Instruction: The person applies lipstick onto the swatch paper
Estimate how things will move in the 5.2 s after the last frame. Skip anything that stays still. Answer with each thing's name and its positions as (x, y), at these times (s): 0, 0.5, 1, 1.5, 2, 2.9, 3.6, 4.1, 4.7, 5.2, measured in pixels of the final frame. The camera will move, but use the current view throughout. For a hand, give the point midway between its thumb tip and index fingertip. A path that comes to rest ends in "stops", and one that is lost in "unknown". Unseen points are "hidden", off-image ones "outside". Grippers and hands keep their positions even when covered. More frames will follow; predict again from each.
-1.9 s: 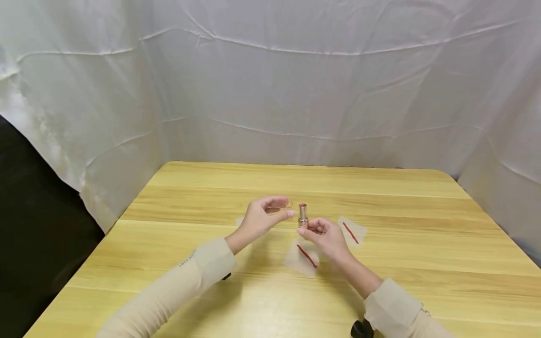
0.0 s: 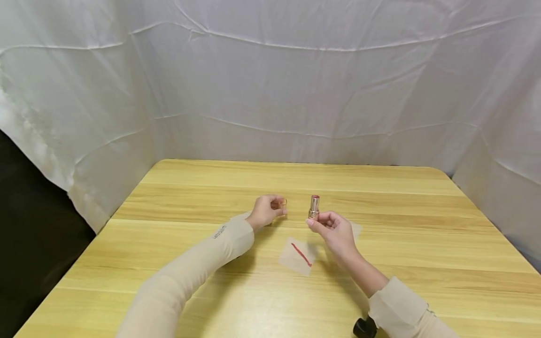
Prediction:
gold lipstick tube: (314, 209) (312, 210) (311, 211) (310, 212) (309, 212) (300, 222) (298, 233) (298, 237) (297, 241) (297, 243)
clear lipstick cap: (283, 207) (282, 207) (276, 202) (280, 208) (280, 218) (275, 225) (276, 231) (276, 236) (284, 241) (286, 243)
left hand: (288, 206) (286, 208) (282, 202) (285, 211) (287, 220) (279, 230) (279, 236) (281, 238) (284, 240) (286, 241)
right hand: (312, 220) (311, 221) (311, 222) (311, 222) (310, 222) (306, 232) (304, 241) (305, 240) (303, 242) (302, 243)

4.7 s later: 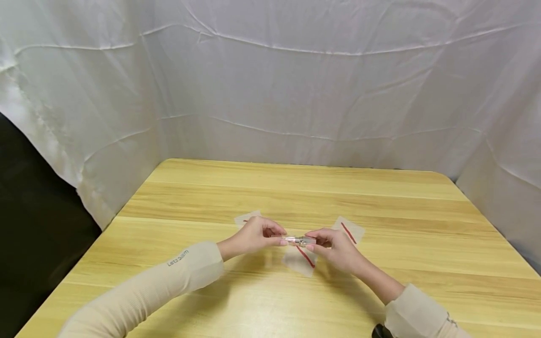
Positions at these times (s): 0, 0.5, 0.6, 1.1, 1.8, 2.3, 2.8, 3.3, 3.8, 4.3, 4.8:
gold lipstick tube: (301, 241) (301, 243) (301, 243) (302, 244) (302, 245) (302, 244) (303, 247) (303, 245) (298, 243) (297, 236) (299, 225)
clear lipstick cap: (289, 240) (292, 242) (292, 242) (292, 243) (290, 244) (291, 243) (291, 246) (292, 242) (289, 236) (291, 228) (295, 214)
left hand: (288, 240) (291, 241) (291, 242) (291, 242) (288, 242) (286, 242) (288, 245) (288, 240) (286, 230) (290, 219) (297, 208)
right hand: (308, 243) (306, 243) (306, 243) (307, 243) (309, 246) (310, 245) (309, 249) (308, 250) (302, 249) (299, 243) (300, 232)

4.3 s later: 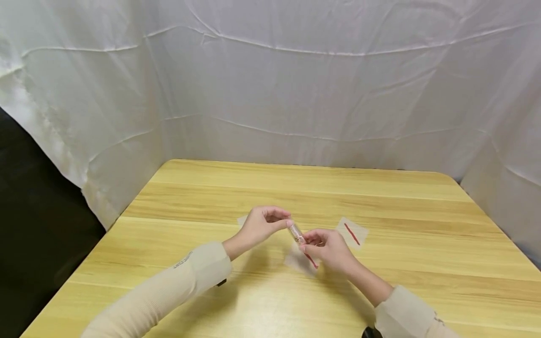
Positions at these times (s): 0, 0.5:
gold lipstick tube: (299, 237) (301, 225)
clear lipstick cap: (294, 229) (298, 215)
left hand: (293, 219) (300, 209)
right hand: (302, 243) (303, 233)

